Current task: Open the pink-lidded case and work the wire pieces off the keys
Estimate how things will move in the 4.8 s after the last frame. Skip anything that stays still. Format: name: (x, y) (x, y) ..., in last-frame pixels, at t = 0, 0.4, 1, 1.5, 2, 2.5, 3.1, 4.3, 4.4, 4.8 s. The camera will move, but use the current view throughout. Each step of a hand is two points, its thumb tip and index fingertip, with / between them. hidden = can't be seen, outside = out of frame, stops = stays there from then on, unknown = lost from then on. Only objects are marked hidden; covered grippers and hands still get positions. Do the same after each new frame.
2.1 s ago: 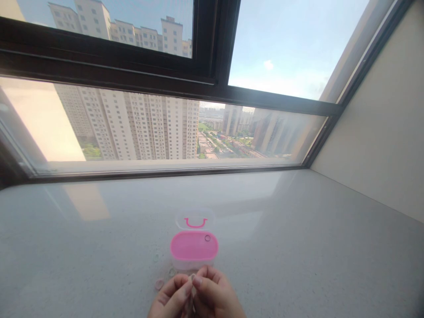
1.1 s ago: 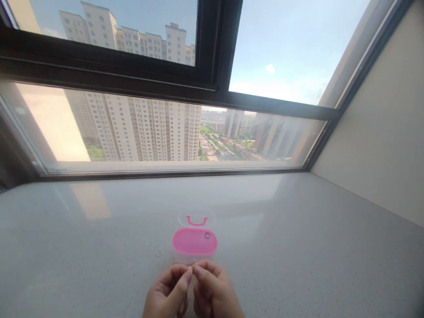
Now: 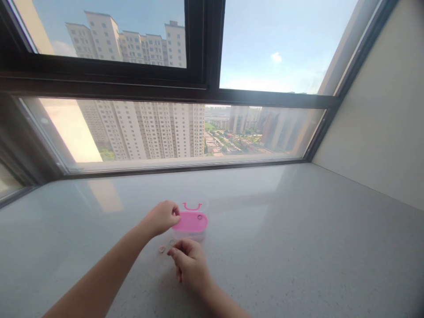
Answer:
small pink ring: (162, 249) (162, 249) (165, 248) (169, 252) (176, 256) (174, 254) (175, 256) (174, 250) stops
small white ring: (169, 252) (169, 251) (177, 246) (175, 253) (182, 258) (179, 255) (182, 252) stops
left hand: (178, 218)/(179, 221) (179, 211)/(177, 214) (163, 249)/(165, 249) (170, 248)/(171, 253) (176, 257)/(178, 260) (175, 261)/(183, 257) (177, 259)/(175, 268) (176, 254)/(175, 262) stops
right hand: (170, 249)/(171, 256) (170, 248)/(168, 255) (179, 243)/(174, 254) (175, 258)/(172, 258) (174, 258)/(175, 266) (180, 260)/(179, 272) (181, 257)/(183, 265) (179, 259)/(179, 265) stops

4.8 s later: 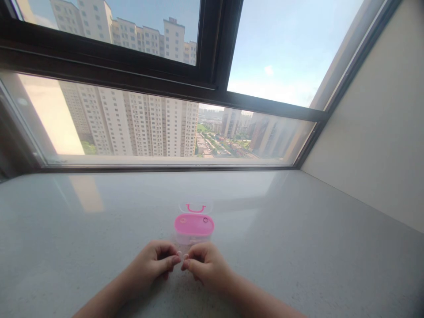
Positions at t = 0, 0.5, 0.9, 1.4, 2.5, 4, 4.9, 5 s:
small pink ring: (180, 254) (180, 253) (179, 253) (179, 254) (179, 254) (179, 254) (177, 246) (176, 245)
small white ring: (186, 256) (189, 254) (191, 255) (190, 257) (190, 257) (190, 257) (193, 251) (193, 249)
left hand: (183, 258)/(179, 268) (183, 258)/(178, 267) (183, 257)/(179, 266) (183, 257)/(178, 266) (182, 257)/(178, 265) (182, 257)/(179, 265) (180, 249)/(176, 257) (180, 250)/(176, 257)
right hand: (184, 264)/(183, 271) (187, 261)/(187, 269) (189, 260)/(188, 267) (187, 263)/(190, 269) (188, 263)/(189, 270) (185, 263)/(190, 272) (191, 256)/(191, 265) (191, 256)/(190, 265)

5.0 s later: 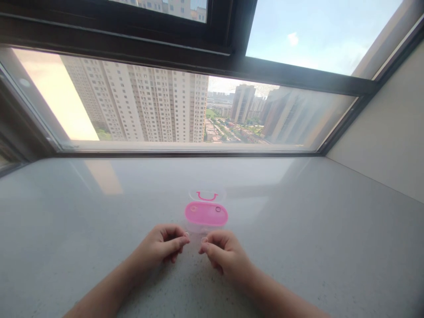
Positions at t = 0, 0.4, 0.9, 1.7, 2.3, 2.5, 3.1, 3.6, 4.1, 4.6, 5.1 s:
small pink ring: (187, 234) (188, 238) (183, 229) (161, 210) (184, 233) (186, 236) stops
small white ring: (204, 239) (205, 241) (205, 242) (229, 225) (216, 235) (208, 244) (203, 245) stops
left hand: (191, 239)/(187, 245) (191, 243)/(187, 248) (184, 229)/(182, 236) (161, 211)/(161, 214) (186, 236)/(182, 244) (190, 239)/(186, 248) (193, 240)/(189, 249) (193, 238)/(189, 248) stops
right hand: (203, 246)/(202, 255) (203, 248)/(202, 256) (204, 248)/(203, 258) (227, 227)/(222, 234) (214, 239)/(213, 252) (206, 248)/(213, 265) (201, 250)/(205, 263) (197, 248)/(205, 261) (196, 250)/(201, 259) (197, 250)/(204, 263) (197, 251)/(205, 263)

